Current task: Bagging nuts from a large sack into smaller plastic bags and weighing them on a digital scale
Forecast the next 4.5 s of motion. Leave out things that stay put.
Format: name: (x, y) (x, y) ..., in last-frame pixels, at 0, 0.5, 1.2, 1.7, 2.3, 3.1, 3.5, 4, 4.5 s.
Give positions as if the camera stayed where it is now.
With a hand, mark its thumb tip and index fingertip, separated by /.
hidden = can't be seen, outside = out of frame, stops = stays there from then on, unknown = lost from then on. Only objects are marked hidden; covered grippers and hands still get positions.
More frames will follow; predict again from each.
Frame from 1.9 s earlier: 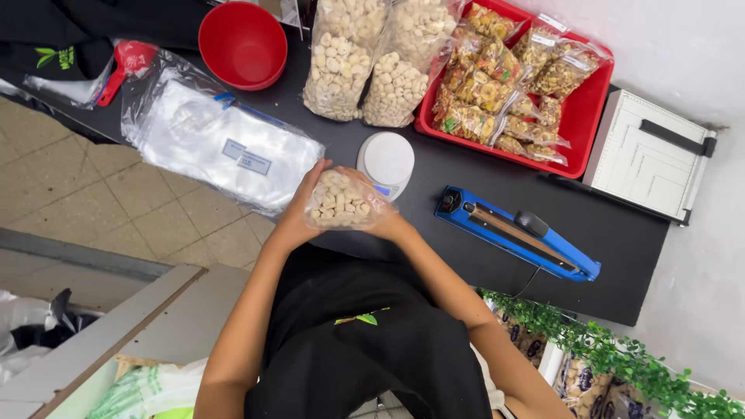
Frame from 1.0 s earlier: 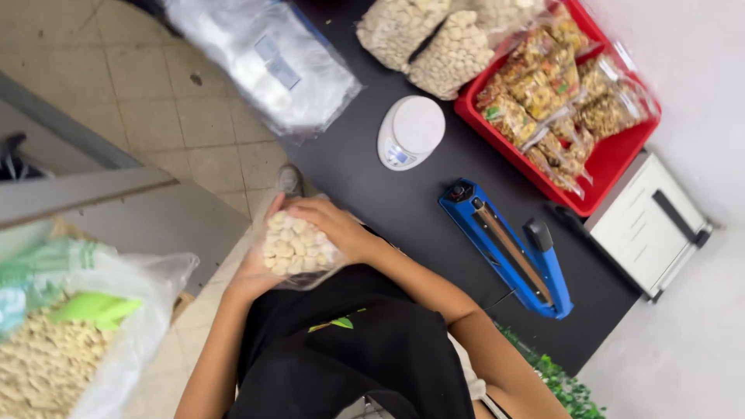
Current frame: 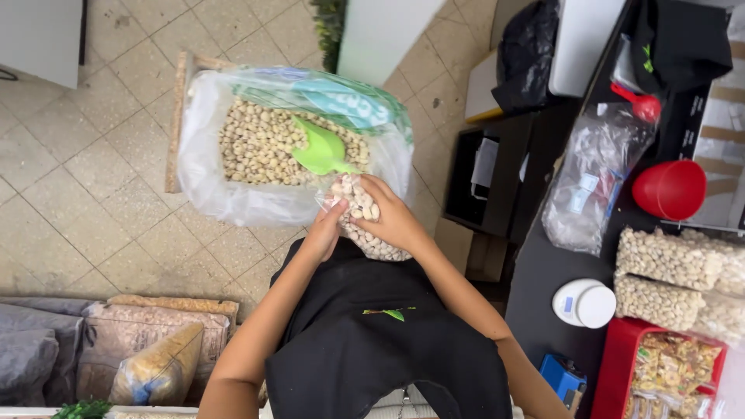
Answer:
small clear bag of nuts: (363, 218) (339, 212) (340, 212) (343, 210) (344, 211) (354, 212) (360, 214) (382, 207) (508, 261)
left hand: (347, 196)/(346, 181) (293, 170)/(315, 172) (263, 165)/(273, 152) (281, 166)/(297, 163) (287, 174)/(298, 179) (261, 176)/(269, 154) (275, 176)/(290, 157) (331, 171)/(346, 154) (506, 295)/(550, 228)
right hand: (353, 222)/(357, 180) (319, 206)/(320, 171) (322, 210)/(325, 179) (325, 207)/(325, 178) (327, 210)/(320, 179) (335, 207)/(334, 175) (343, 210)/(341, 178) (382, 220)/(386, 187) (509, 291)/(540, 249)

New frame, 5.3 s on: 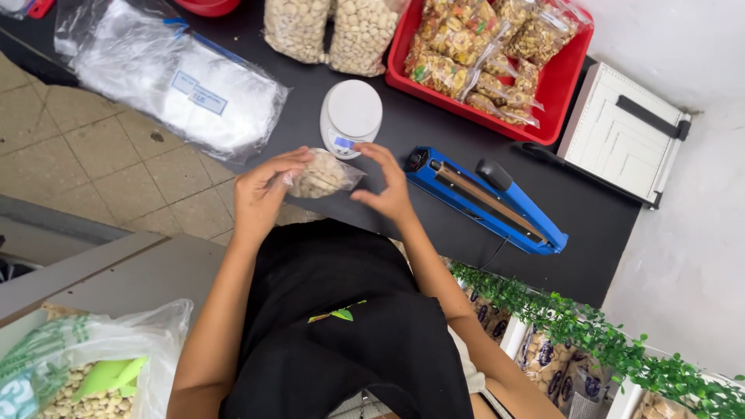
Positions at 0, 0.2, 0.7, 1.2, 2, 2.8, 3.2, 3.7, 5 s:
small clear bag of nuts: (319, 175) (308, 160) (294, 115) (347, 103) (343, 106) (338, 111) (332, 125) (281, 196) (139, 410)
white digital scale: (350, 118) (350, 118) (339, 118) (323, 140) stops
left hand: (298, 172)/(305, 172) (286, 151)/(294, 154) (268, 100)/(272, 100) (339, 81)/(338, 73) (300, 119)/(290, 56) (333, 155)/(319, 68) (340, 157)/(313, 74) (187, 254)/(194, 179) outside
right hand: (349, 193)/(360, 151) (368, 159)/(366, 151) (348, 121)/(362, 92) (342, 148)/(371, 86) (353, 149)/(389, 90) (331, 151)/(362, 80) (330, 151)/(347, 88) (292, 221)/(276, 155) (173, 414)/(97, 408)

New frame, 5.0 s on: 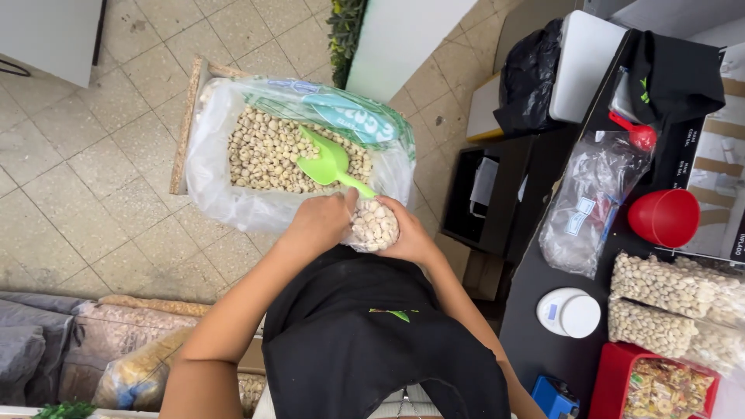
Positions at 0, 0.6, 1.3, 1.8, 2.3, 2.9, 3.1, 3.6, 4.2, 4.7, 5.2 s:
small clear bag of nuts: (371, 225) (363, 213) (364, 214) (393, 218) (515, 281) (644, 360) (655, 347) (648, 340) (648, 344) (648, 344) (649, 337)
single pale nut: hidden (334, 197) (280, 166) hidden hidden hidden hidden hidden hidden hidden hidden
left hand: (347, 228)/(347, 205) (332, 208)/(336, 201) (283, 179)/(287, 162) (322, 195)/(323, 174) (471, 299)/(507, 248) (608, 361)/(654, 344) (619, 351)/(664, 337) (583, 315)/(613, 295) (542, 248)/(553, 230) (596, 324)/(632, 301) (612, 350)/(662, 326)
right hand: (372, 255)/(380, 196) (361, 242)/(376, 184) (362, 241)/(377, 183) (380, 246)/(406, 193) (458, 298)/(509, 270) (592, 347)/(632, 358) (601, 336)/(642, 349) (574, 345)/(602, 357) (540, 378)/(558, 386) (715, 408)/(718, 401) (656, 349)/(653, 344)

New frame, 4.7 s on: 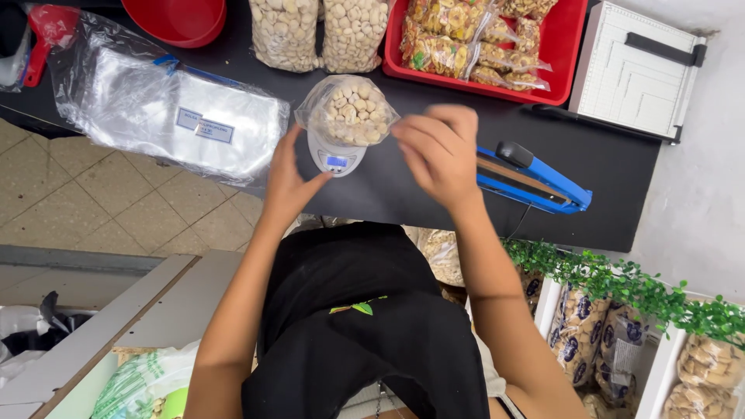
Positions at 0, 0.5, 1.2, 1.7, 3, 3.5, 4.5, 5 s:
handful of pale nuts: hidden hidden hidden hidden (416, 122) (361, 179) (295, 246) (321, 196)
left hand: (331, 175)/(299, 123) (364, 152)/(331, 82) (357, 151)/(331, 88) (359, 149)/(332, 86) (340, 154)/(292, 91) (332, 199)/(351, 193) (288, 225)/(304, 214) (316, 171)/(333, 162)
right hand: (396, 145)/(390, 131) (356, 109)/(350, 110) (366, 107)/(364, 114) (357, 119)/(354, 109) (408, 129)/(404, 107) (343, 229)/(338, 225) (365, 104)/(356, 102) (358, 119)/(350, 109)

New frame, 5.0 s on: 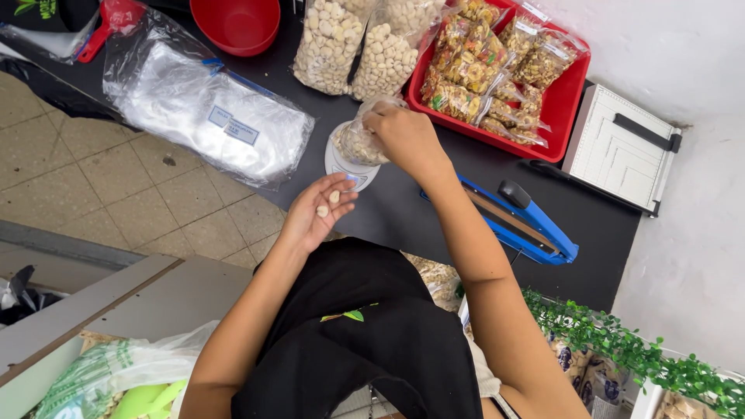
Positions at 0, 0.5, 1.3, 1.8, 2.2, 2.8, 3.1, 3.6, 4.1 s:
small clear bag of nuts: (361, 135) (369, 128) (366, 129) (379, 124) (379, 124) (379, 124) (379, 124) (366, 131) (366, 131)
handful of pale nuts: (328, 204) (340, 173) (341, 171) (341, 182) (330, 190) (256, 213) (260, 215) (265, 220) (268, 220)
left hand: (328, 180)/(344, 175) (332, 148)/(351, 139) (329, 147)/(349, 139) (333, 156)/(355, 152) (327, 163)/(338, 169) (247, 188)/(253, 194) (248, 191)/(259, 196) (253, 195)/(267, 199) (258, 193)/(267, 200)
right hand: (376, 138)/(370, 128) (373, 145)/(363, 135) (366, 140)/(359, 134) (378, 151)/(368, 141) (360, 181)/(350, 167) (451, 175)/(454, 156) (425, 151)/(417, 139) (391, 125)/(380, 123) (395, 127)/(386, 121)

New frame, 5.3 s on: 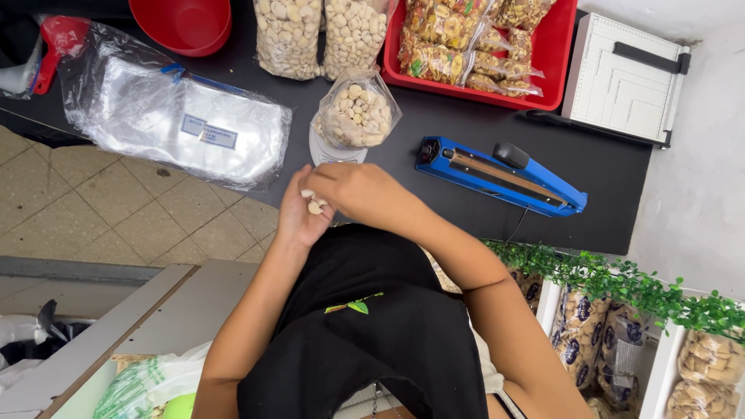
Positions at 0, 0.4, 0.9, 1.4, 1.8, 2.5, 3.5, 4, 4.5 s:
small clear bag of nuts: (356, 113) (356, 113) (349, 110) (329, 82) (281, 72) (277, 85) stops
handful of pale nuts: (314, 203) (294, 207) (278, 222) (272, 217) (266, 212) (222, 276) hidden hidden hidden
left hand: (305, 168)/(318, 175) (287, 176)/(297, 187) (270, 193)/(275, 206) (263, 192)/(271, 198) (257, 189)/(265, 194) (201, 261)/(211, 261) (198, 407)/(193, 402) (211, 402)/(206, 396) (171, 291)/(164, 275)
right hand: (316, 197)/(311, 189) (403, 144)/(401, 130) (363, 131)/(361, 110) (346, 72)/(349, 69) (302, 47)/(303, 41) (271, 167)/(262, 163) (140, 164)/(133, 160) (139, 129)/(116, 104) (167, 143)/(142, 112)

